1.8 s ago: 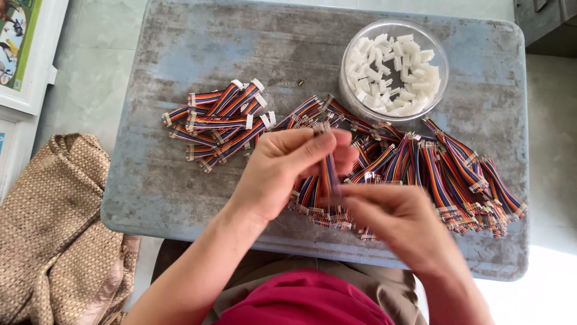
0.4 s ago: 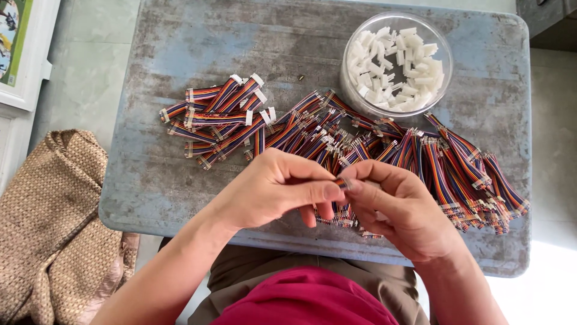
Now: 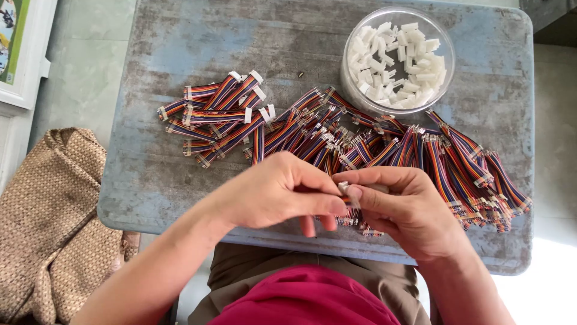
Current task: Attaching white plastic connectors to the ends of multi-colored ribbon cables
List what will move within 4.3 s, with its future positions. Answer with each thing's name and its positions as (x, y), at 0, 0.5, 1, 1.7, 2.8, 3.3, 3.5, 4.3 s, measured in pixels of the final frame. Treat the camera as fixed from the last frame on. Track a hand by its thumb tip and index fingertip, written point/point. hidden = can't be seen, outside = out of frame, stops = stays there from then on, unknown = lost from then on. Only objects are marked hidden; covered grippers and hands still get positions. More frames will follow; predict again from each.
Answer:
multi-colored ribbon cable: (314, 192) (298, 198) (303, 191) (294, 198) (300, 198) (302, 191) (302, 190) (302, 185)
handful of white plastic connectors: (381, 206) (381, 196) (381, 188) (387, 216) (376, 193) (375, 193) (371, 195) (370, 192)
left hand: (345, 211)/(346, 219) (332, 198)/(324, 210) (331, 195)/(319, 210) (329, 199)/(319, 214) (330, 199)/(319, 214) (330, 198)/(316, 211) (325, 195)/(311, 212) (325, 195)/(302, 205)
right hand: (351, 192)/(337, 182) (352, 189)/(339, 173) (352, 193)/(341, 177) (352, 199)/(339, 182) (348, 200)/(341, 185) (342, 194)/(339, 185) (334, 195)/(332, 187) (335, 191)/(335, 182)

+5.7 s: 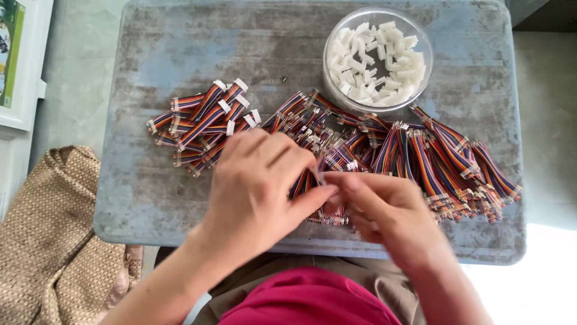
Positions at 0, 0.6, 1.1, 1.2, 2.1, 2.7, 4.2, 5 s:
multi-colored ribbon cable: (318, 176) (339, 163) (325, 141) (323, 133) (311, 164) (320, 136) (300, 154) (299, 159)
white plastic connector: hidden hidden hidden hidden hidden (358, 120) (346, 160) (345, 164)
handful of white plastic connectors: hidden hidden (358, 181) (360, 174) (368, 155) (372, 143) hidden hidden
left hand: (336, 185)/(307, 169) (327, 214)/(316, 160) (335, 165)/(343, 148) (335, 155)/(347, 142) (334, 144)/(344, 153) (330, 128)/(344, 134) (337, 161)/(330, 179) (334, 163)/(325, 178)
right hand: (346, 182)/(323, 177) (330, 194)/(329, 215) (329, 183)/(326, 193) (323, 175)/(330, 189) (335, 121)/(325, 133) (365, 110)/(344, 114) (355, 167)/(345, 159) (352, 168)/(341, 160)

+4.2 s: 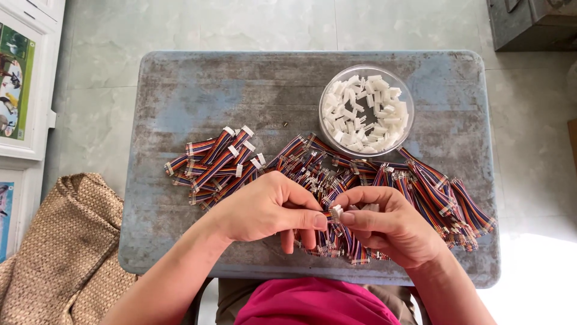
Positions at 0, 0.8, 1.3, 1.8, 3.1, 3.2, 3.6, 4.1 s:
multi-colored ribbon cable: (298, 217) (297, 221) (297, 219) (297, 212) (293, 210) (292, 209) (291, 203) (285, 203)
white plastic connector: (336, 211) (335, 215) (333, 216) (331, 209) (323, 210) (322, 210) (322, 198) (317, 204)
handful of white plastic connectors: hidden hidden (372, 212) (368, 211) (360, 218) (359, 220) (359, 212) (354, 214)
left hand: (328, 224)/(323, 236) (325, 226)/(319, 236) (319, 224)/(328, 227) (318, 219)/(324, 223) (313, 213)/(300, 230) (313, 214)/(299, 231) (312, 204)/(311, 221) (311, 203)/(309, 213)
right hand: (344, 219)/(336, 210) (341, 220)/(332, 210) (337, 218)/(332, 207) (334, 213)/(334, 204) (322, 217)/(321, 204) (319, 217)/(317, 207) (319, 205)/(323, 197) (312, 211)/(315, 201)

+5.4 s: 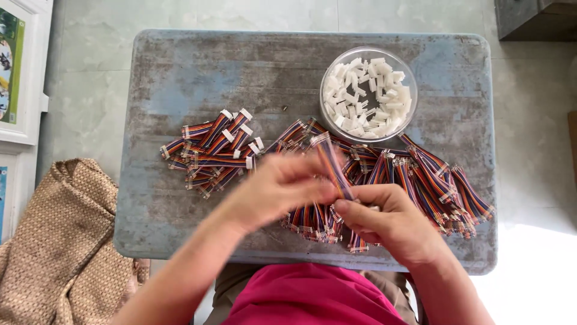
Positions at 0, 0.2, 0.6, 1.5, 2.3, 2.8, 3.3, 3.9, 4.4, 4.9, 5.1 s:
multi-colored ribbon cable: (334, 168) (325, 165) (315, 183) (316, 212) (308, 194) (295, 202) (298, 200) (301, 185) (299, 184) stops
white plastic connector: hidden hidden hidden (352, 161) (336, 188) (338, 191) (338, 193) (337, 183) (335, 182) stops
left hand: (330, 194)/(346, 172) (339, 182)/(351, 181) (325, 169)/(340, 169) (341, 210)/(346, 220) (339, 207)/(340, 216) (328, 202)/(329, 213) (327, 204)/(329, 214) (331, 198)/(334, 208) (320, 193)/(321, 209) (319, 184)/(317, 203) (314, 183)/(312, 195)
right hand: (339, 208)/(329, 212) (335, 204)/(350, 227) (353, 198)/(382, 214) (361, 175)/(345, 148) (343, 192)/(335, 182) (347, 197)/(336, 187) (347, 201)/(336, 186) (337, 189)/(335, 178) (334, 188)/(333, 180) (325, 193)/(325, 183) (326, 188)/(326, 179)

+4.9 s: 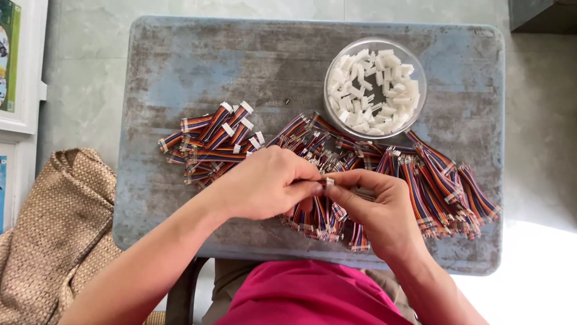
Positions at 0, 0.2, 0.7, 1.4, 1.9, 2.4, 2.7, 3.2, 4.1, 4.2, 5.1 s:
multi-colored ribbon cable: (293, 182) (295, 181) (251, 145) (231, 135) stops
multi-colored ribbon cable: hidden hidden hidden (344, 178) (332, 179) (339, 164) (324, 160) (317, 217) (316, 195) (313, 196) (297, 202)
white plastic connector: (329, 182) (331, 182) (279, 144) (258, 125) stops
white plastic connector: hidden hidden hidden hidden hidden hidden hidden hidden (336, 177) (342, 182) (336, 196)
left hand: (319, 183)/(316, 202) (314, 181)/(311, 193) (274, 155)/(280, 156) (334, 168)/(329, 169) (318, 166)/(310, 167) (348, 184)/(366, 167) (321, 136)/(341, 133) (350, 198)/(350, 215) (333, 194)/(345, 192) (333, 196)/(343, 197) (319, 205)/(323, 211)
right hand: (325, 191)/(325, 181) (326, 187)/(326, 177) (349, 166)/(347, 162) (383, 171)/(371, 167) (379, 181)/(372, 187) (345, 187)/(355, 212) (333, 197)/(335, 212) (344, 177)/(336, 177) (347, 178)/(328, 170) (344, 192)/(336, 179) (342, 203)/(337, 191)

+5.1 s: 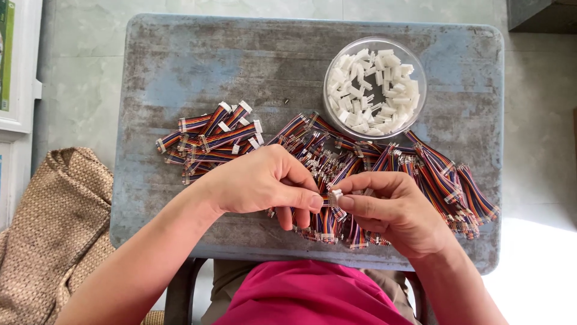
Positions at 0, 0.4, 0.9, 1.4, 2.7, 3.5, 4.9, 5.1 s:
multi-colored ribbon cable: (298, 203) (297, 197) (298, 186) (303, 190) (295, 184) (240, 141) stops
multi-colored ribbon cable: hidden hidden hidden hidden hidden hidden (319, 181) (315, 197)
white plastic connector: (336, 196) (335, 191) (333, 183) (336, 182) (332, 184) (268, 134) stops
left hand: (319, 206)/(324, 213) (320, 206)/(327, 210) (321, 192)/(324, 202) (317, 177)/(320, 194) (314, 184)/(312, 199) (349, 186)/(337, 188) (312, 153)/(333, 146) (325, 175)/(340, 172)
right hand: (342, 204)/(337, 191) (342, 199)/(335, 188) (327, 190)/(330, 180) (336, 192)/(335, 182) (328, 194)/(331, 184) (435, 134)/(413, 140) (327, 213)/(306, 214) (363, 191)/(343, 180)

